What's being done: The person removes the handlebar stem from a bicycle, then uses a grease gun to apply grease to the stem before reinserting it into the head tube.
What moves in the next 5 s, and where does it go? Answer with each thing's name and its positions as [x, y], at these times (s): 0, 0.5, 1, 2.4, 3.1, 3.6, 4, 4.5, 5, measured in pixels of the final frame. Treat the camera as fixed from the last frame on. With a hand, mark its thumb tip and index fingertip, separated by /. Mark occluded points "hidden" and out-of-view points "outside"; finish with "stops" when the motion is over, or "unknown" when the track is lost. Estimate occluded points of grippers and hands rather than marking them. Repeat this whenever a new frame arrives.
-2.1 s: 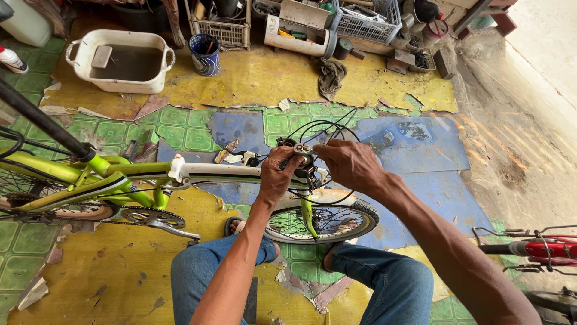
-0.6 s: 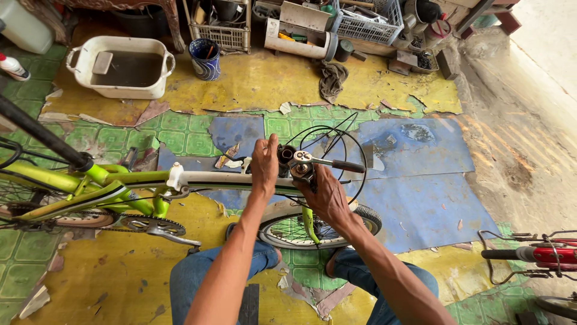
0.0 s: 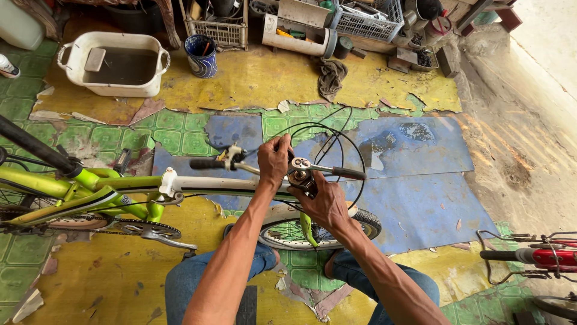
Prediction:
ratchet wrench with black handle: [327, 169] [327, 169] [327, 169] [315, 184] [325, 175] [326, 164] [308, 163] [307, 161] [345, 174]
left hand: [287, 134]/[291, 153] [289, 134]/[291, 152] [286, 135]/[292, 150] [299, 169]/[302, 161] [304, 173]/[303, 164] [304, 172]/[303, 162] [305, 173]/[303, 163] [305, 171]/[303, 162] [302, 169]/[303, 156]
right hand: [291, 191]/[305, 176] [292, 193]/[307, 179] [315, 200]/[330, 174] [324, 209]/[331, 204] [338, 185]/[339, 179] [341, 168]/[336, 160] [323, 172]/[303, 160] [315, 170]/[303, 158] [345, 178]/[340, 158]

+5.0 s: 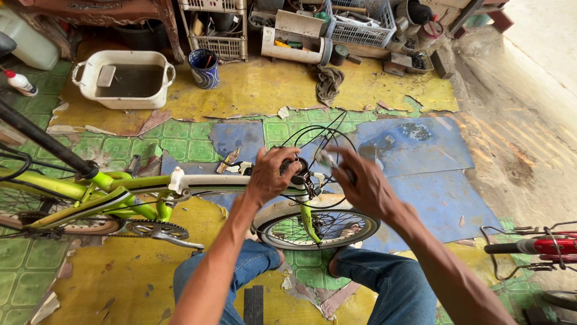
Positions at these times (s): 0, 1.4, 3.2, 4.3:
ratchet wrench with black handle: [332, 163] outside hidden hidden
green and white folding bicycle: [179, 183] [256, 180] [182, 179] [180, 180]
left hand: [297, 165]/[298, 154] [281, 156]/[273, 156] [302, 151]/[286, 156] [281, 134]/[289, 153]
right hand: [334, 169]/[329, 151] outside outside/[529, 324] [297, 188]/[306, 161]

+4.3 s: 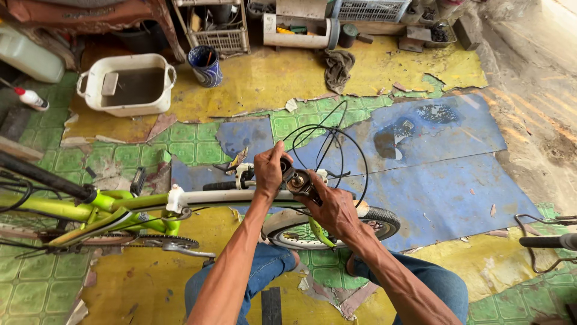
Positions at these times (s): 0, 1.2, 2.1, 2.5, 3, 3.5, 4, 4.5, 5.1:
handlebar with black folding stem: [288, 179] [271, 168] [273, 154] [275, 153] [282, 155] [291, 154] stops
left hand: [279, 143]/[290, 161] [246, 108]/[268, 127] [226, 100]/[246, 114] [230, 101]/[251, 115] [244, 107]/[263, 121] [260, 109]/[278, 124] [260, 110]/[278, 125] [265, 116]/[283, 130] [267, 118]/[286, 133]
right hand: [299, 201]/[308, 171] [297, 174]/[306, 134] [284, 162]/[292, 160] [290, 156]/[293, 164] [307, 163]/[317, 138] [306, 158]/[312, 131] [325, 152]/[322, 135] [309, 162]/[307, 125] [310, 142]/[298, 132]

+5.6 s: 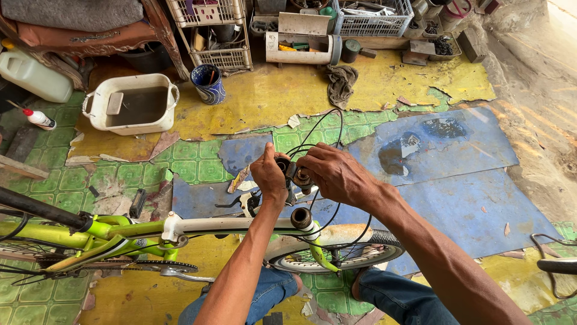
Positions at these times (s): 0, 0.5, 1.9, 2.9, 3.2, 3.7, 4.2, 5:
handlebar with black folding stem: [291, 185] [287, 184] [261, 197] [250, 223] [250, 227] [252, 232] [254, 232] [255, 240]
left hand: [267, 144]/[286, 159] [258, 139]/[276, 152] [199, 202]/[232, 213] [191, 261]/[228, 264] [196, 266]/[230, 269] [204, 267]/[235, 271] [216, 273]/[242, 278] [245, 296]/[253, 307]
right hand: [310, 173]/[299, 163] [322, 167]/[314, 146] [291, 223]/[282, 217] [299, 247]/[278, 258] [289, 248]/[282, 258] [287, 263]/[283, 263] [284, 266]/[285, 268] [294, 283]/[293, 278]

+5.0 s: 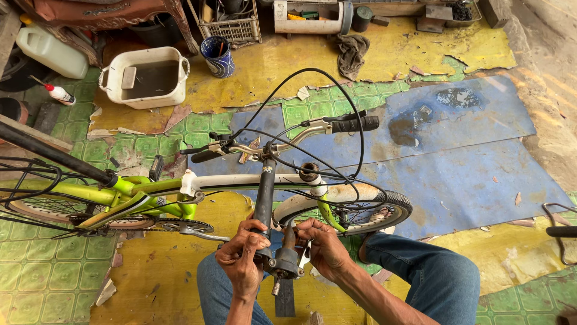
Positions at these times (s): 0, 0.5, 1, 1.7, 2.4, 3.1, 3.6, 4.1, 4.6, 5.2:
handlebar with black folding stem: [265, 191] [265, 193] [263, 190] [260, 168] [265, 175] [261, 181] [262, 162] [273, 132] [303, 142] [300, 161]
left hand: [257, 236]/[264, 247] [259, 235]/[263, 243] [270, 228]/[254, 203] [244, 191]/[245, 172] [255, 213]/[252, 185] [258, 228]/[249, 197] [253, 187]/[253, 171] [269, 105]/[267, 113] [297, 120]/[291, 127] [304, 158]/[297, 155]
right hand: [302, 232]/[301, 228] [303, 233]/[305, 229] [305, 224]/[306, 222] [308, 198]/[290, 187] [290, 213]/[287, 197] [291, 224]/[283, 206] [303, 204]/[291, 186] [374, 242]/[361, 223] [386, 234]/[374, 224] [377, 241]/[365, 230]

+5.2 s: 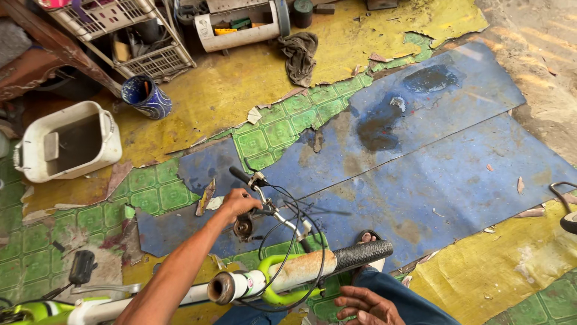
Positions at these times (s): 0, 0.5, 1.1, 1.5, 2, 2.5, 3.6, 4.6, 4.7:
handlebar with black folding stem: [258, 208] [268, 208] [259, 208] [238, 220] stops
left hand: [260, 206]/[252, 203] [260, 212]/[254, 201] [240, 202]/[241, 191] [243, 194]/[241, 185] [117, 214]/[127, 192] outside [289, 295]/[254, 268] [291, 282]/[285, 285] [288, 285]/[283, 286]
right hand: [359, 309]/[345, 288] [377, 310]/[347, 295] [361, 314]/[347, 295] [361, 307]/[348, 290] [355, 293]/[340, 277] outside [330, 271]/[338, 221] [332, 283]/[335, 260] [331, 285]/[333, 261]

